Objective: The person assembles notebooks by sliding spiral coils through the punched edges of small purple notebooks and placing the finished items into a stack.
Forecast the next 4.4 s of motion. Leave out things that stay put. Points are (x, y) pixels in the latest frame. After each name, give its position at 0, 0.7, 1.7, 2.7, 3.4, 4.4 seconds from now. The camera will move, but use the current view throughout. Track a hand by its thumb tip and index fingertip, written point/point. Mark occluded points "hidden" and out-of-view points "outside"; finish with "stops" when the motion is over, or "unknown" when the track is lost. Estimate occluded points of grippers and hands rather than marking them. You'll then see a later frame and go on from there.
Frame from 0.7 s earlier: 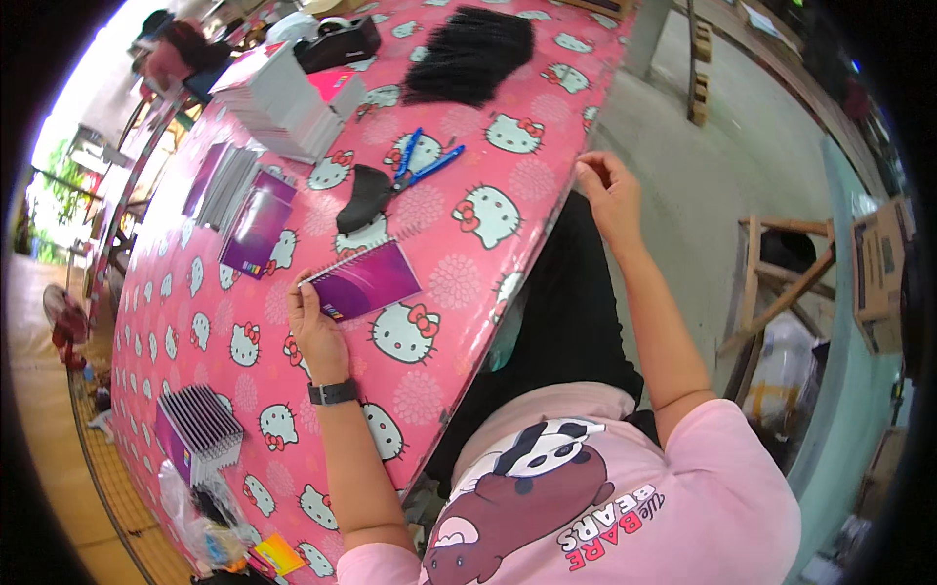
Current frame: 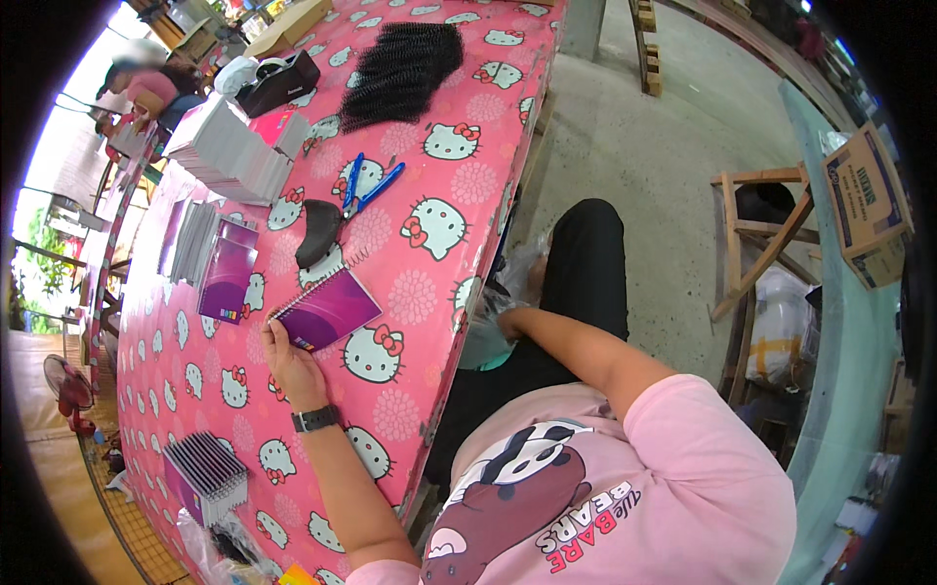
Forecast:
purple spiral notebook: (328, 309) (326, 315) (334, 286) (329, 313) (340, 314) (301, 309)
clear plastic bag: (501, 300) (500, 306) (528, 273) hidden hidden hidden
left hand: (269, 325)/(274, 312) (271, 328)/(274, 313) (276, 313)/(283, 302) (273, 322)/(279, 312) (291, 313)/(298, 303) (259, 337)/(264, 327)
right hand: (510, 337)/(511, 331) (505, 261)/(513, 256) (484, 313)/(474, 306) unknown

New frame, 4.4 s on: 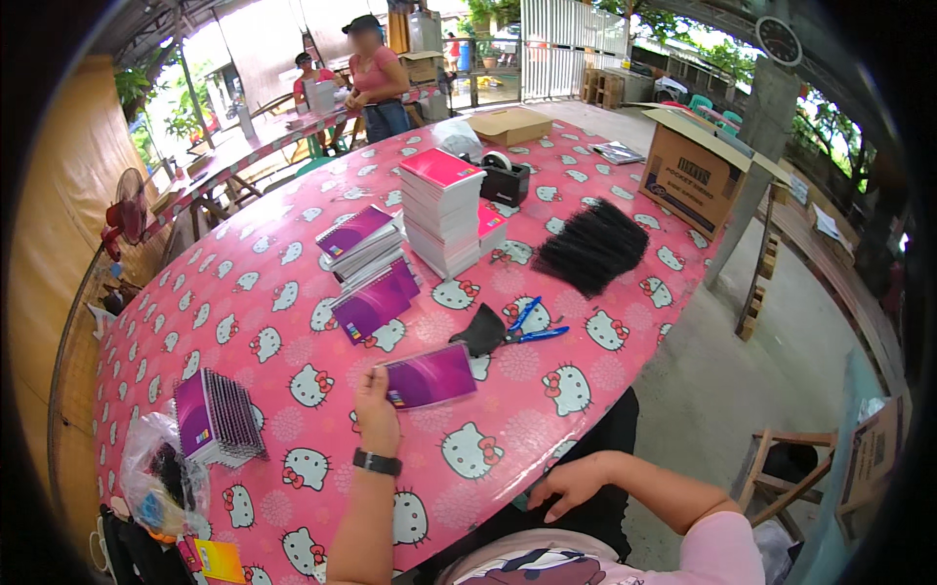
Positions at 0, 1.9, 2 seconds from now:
purple spiral notebook: (429, 376) (416, 435) (386, 452)
left hand: (378, 368)/(386, 365) (378, 411)/(378, 403) (349, 435)/(349, 427)
right hand: (547, 521)/(530, 511) (380, 406)/(373, 392) (363, 434)/(355, 419)

